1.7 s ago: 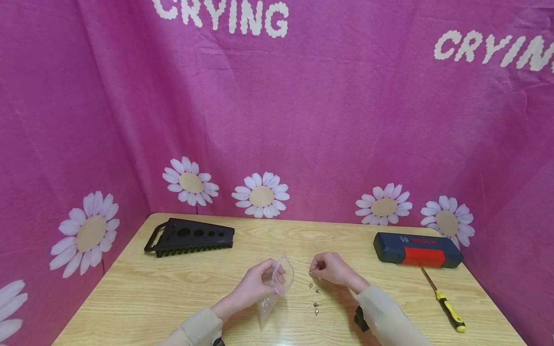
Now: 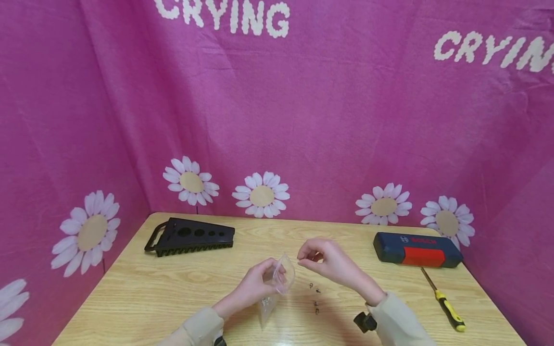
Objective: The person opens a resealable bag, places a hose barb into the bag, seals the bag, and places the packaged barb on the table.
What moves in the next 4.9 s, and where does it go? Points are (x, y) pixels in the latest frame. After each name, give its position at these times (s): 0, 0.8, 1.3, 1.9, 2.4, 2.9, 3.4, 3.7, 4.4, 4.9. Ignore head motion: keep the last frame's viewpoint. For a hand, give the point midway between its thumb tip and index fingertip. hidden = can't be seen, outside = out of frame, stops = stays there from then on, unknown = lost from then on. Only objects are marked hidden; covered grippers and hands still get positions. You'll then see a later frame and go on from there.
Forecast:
small metal hose barb: (318, 291) (318, 291) (317, 291) (319, 288) (319, 288) (314, 274) (296, 262) (288, 265) hidden hidden
right hand: (301, 257) (323, 283) (320, 284) (321, 281) (322, 280) (317, 269) (300, 257) (292, 259) (309, 264) (315, 278)

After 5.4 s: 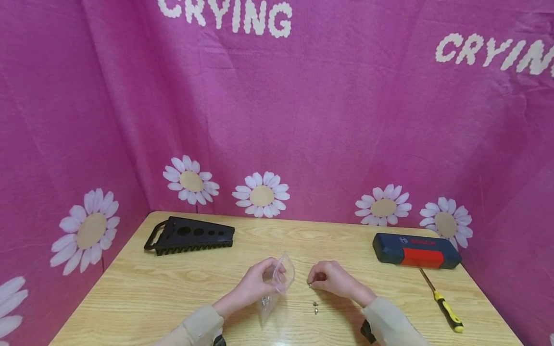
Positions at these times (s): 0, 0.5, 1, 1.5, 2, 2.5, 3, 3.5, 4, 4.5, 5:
small metal hose barb: (310, 285) (308, 278) (304, 261) (289, 264) hidden hidden hidden hidden hidden hidden hidden
small metal hose barb: (315, 304) (315, 304) (315, 304) (315, 304) (315, 304) (315, 304) (315, 305) (315, 305) (316, 304) (311, 279) (292, 265)
right hand: (311, 279) (313, 272) (306, 258) (294, 259) (305, 263) (316, 292) (316, 297) (318, 297) (318, 295) (314, 274) (297, 260)

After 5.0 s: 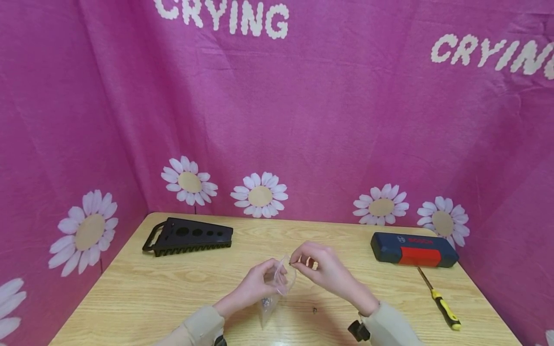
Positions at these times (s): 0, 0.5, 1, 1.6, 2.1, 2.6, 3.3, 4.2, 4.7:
small metal hose barb: (314, 309) (314, 309) (314, 309) (314, 310) (311, 284) (295, 266) hidden hidden hidden
right hand: (296, 260) (301, 261) (314, 294) (314, 303) (313, 278) (299, 262) (294, 268) (300, 266) (300, 273)

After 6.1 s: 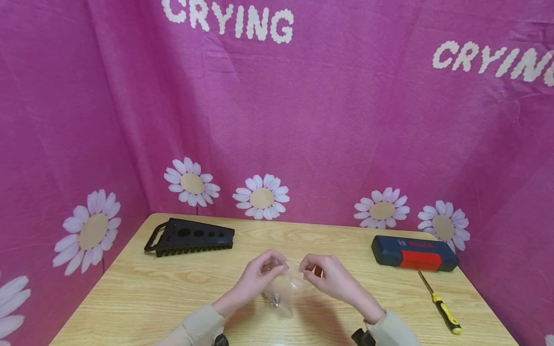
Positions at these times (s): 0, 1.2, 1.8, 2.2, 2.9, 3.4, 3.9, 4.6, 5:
clear resealable plastic bag: (282, 288) (288, 286) (292, 281) (293, 278) (291, 280) stops
right hand: (305, 269) (310, 268) (316, 260) (317, 260) (310, 260) (302, 261) (299, 259) (305, 262) (309, 263)

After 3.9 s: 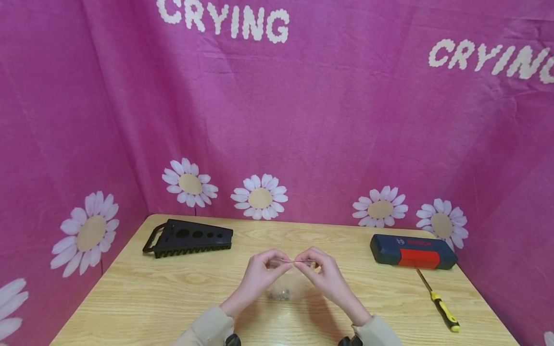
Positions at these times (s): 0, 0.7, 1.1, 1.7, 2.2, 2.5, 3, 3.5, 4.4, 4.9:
clear resealable plastic bag: (288, 282) (288, 282) (289, 282) (289, 281) (287, 280) (287, 278) (285, 278) (287, 280) (284, 287) (285, 297)
left hand: (295, 258) (289, 260) (285, 260) (280, 258) (283, 256) (282, 254) (278, 252) (281, 254) (276, 264) (276, 267)
right hand: (297, 259) (303, 262) (307, 262) (312, 261) (308, 266) (301, 279) (302, 286) (303, 290) (306, 300) (310, 317)

